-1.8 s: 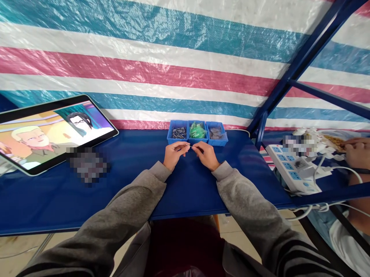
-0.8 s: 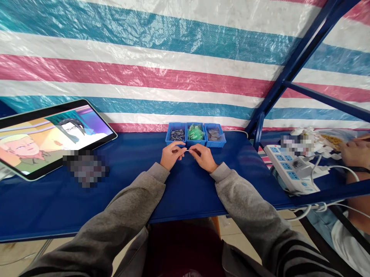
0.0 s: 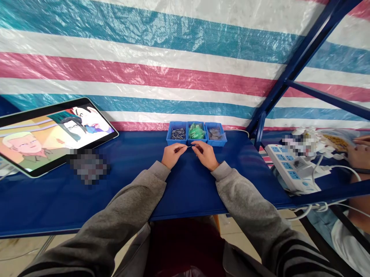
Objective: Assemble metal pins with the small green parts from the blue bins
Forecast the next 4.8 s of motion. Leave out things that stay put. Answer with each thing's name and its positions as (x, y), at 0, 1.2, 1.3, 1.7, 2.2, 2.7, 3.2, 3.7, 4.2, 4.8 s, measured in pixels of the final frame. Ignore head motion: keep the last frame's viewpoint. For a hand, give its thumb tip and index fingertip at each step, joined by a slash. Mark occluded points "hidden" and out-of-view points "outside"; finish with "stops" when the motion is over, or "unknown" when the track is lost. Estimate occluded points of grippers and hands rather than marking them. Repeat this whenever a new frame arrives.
small metal pin: (190, 146) hidden hidden hidden hidden hidden (193, 153) (191, 152) (190, 149) (189, 149)
left hand: (187, 147)/(186, 149) (179, 125)/(178, 128) (180, 129)/(179, 129) (179, 146)/(181, 139) (181, 148)/(182, 138) (184, 147)/(187, 145) (188, 151)/(189, 151) (189, 151)/(189, 151) (188, 148)/(188, 151) (187, 147)/(186, 152)
right hand: (192, 147)/(190, 145) (191, 147)/(193, 156) (190, 149)/(192, 157) (199, 146)/(199, 151) (208, 150)/(208, 150) (207, 152)/(208, 151) (199, 153)/(198, 154) (195, 152)/(193, 154) (194, 149)/(192, 151) (192, 149)/(192, 150)

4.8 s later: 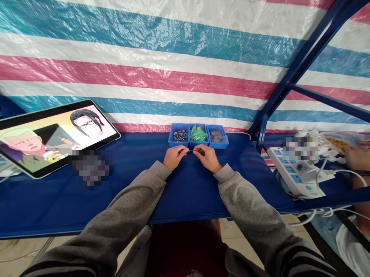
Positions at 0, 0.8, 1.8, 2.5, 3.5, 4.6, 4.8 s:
left hand: (188, 149)/(187, 154) (188, 148)/(187, 152) (188, 148)/(188, 150) (190, 148)/(190, 149) (194, 150)/(196, 148) (189, 147)/(191, 148) (189, 148)/(187, 155)

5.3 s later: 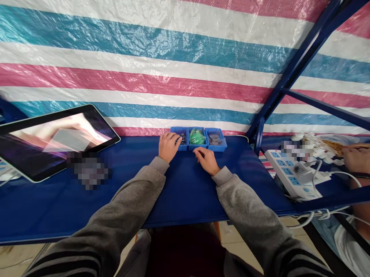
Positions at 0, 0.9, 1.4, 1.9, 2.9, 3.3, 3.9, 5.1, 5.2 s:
bunch of clear bags of small metal parts: (215, 139) (215, 139) (215, 139) (213, 140) (212, 140) (214, 134) (198, 152) (197, 165) (197, 165)
left hand: (181, 138)/(181, 138) (187, 156)/(187, 158) (187, 157)/(187, 160) (187, 157)/(187, 160) (187, 157)/(186, 161) (187, 157)/(187, 161) (182, 151)/(182, 156) (194, 169)/(197, 159) (194, 169)/(197, 159)
right hand: (195, 150)/(192, 154) (222, 141)/(226, 139) (217, 141)/(216, 141) (214, 147)/(208, 137) (212, 142)/(209, 141) (213, 135)/(212, 133) (198, 147)/(194, 146) (216, 135)/(216, 135) (216, 135)/(216, 134)

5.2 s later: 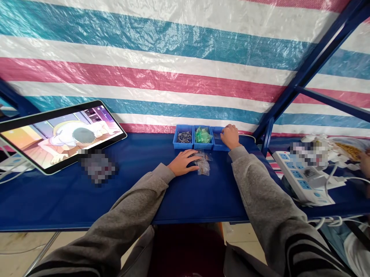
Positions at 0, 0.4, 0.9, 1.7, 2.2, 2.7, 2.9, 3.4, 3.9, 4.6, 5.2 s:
single clear bag of small parts: hidden hidden hidden (219, 133) (202, 155) hidden hidden hidden hidden hidden hidden
left hand: (199, 167)/(202, 158) (199, 167)/(201, 158) (199, 166)/(201, 159) (199, 166)/(200, 161) (196, 159)/(196, 152) (201, 175)/(202, 155) (199, 169)/(200, 156) (194, 162)/(197, 158) (194, 161)/(197, 155) (193, 158)/(195, 156) (186, 151)/(187, 140)
right hand: (222, 134)/(221, 133) (214, 132)/(213, 139) unknown

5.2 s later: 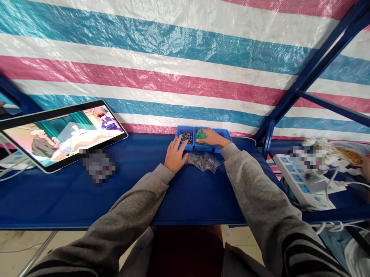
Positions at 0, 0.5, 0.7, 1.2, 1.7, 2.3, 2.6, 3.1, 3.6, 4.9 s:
bunch of bags of green parts: (201, 135) (199, 136) (199, 136) (198, 137) (198, 138) (198, 136) (199, 132) (199, 130) (203, 128) (197, 159)
right hand: (196, 142)/(199, 132) (195, 137)/(200, 132) (195, 138)/(200, 131) (196, 144)/(199, 136) (195, 146)/(197, 137) (198, 140)/(198, 135) (199, 137)/(198, 132) (198, 134)/(199, 128) (201, 129)/(200, 123) (196, 166)/(191, 157)

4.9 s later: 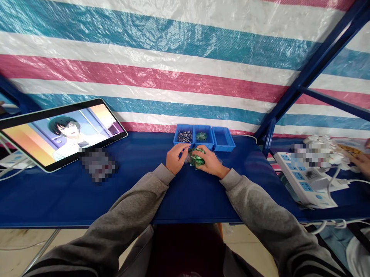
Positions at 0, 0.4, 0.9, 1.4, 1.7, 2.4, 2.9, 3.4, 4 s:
left hand: (187, 148)/(191, 145) (186, 149)/(189, 150) (183, 149)/(187, 149) (183, 148)/(186, 149) (183, 148)/(186, 149) (197, 171)/(199, 156) (197, 168)/(200, 154) (194, 161)/(199, 153) (194, 165)/(198, 152)
right hand: (196, 164)/(191, 155) (195, 167)/(190, 155) (191, 171)/(186, 155) (191, 168)/(192, 150) (192, 165)/(192, 151) (202, 162)/(200, 152) (200, 160)/(199, 152) (201, 157)/(202, 154) (202, 159)/(201, 156)

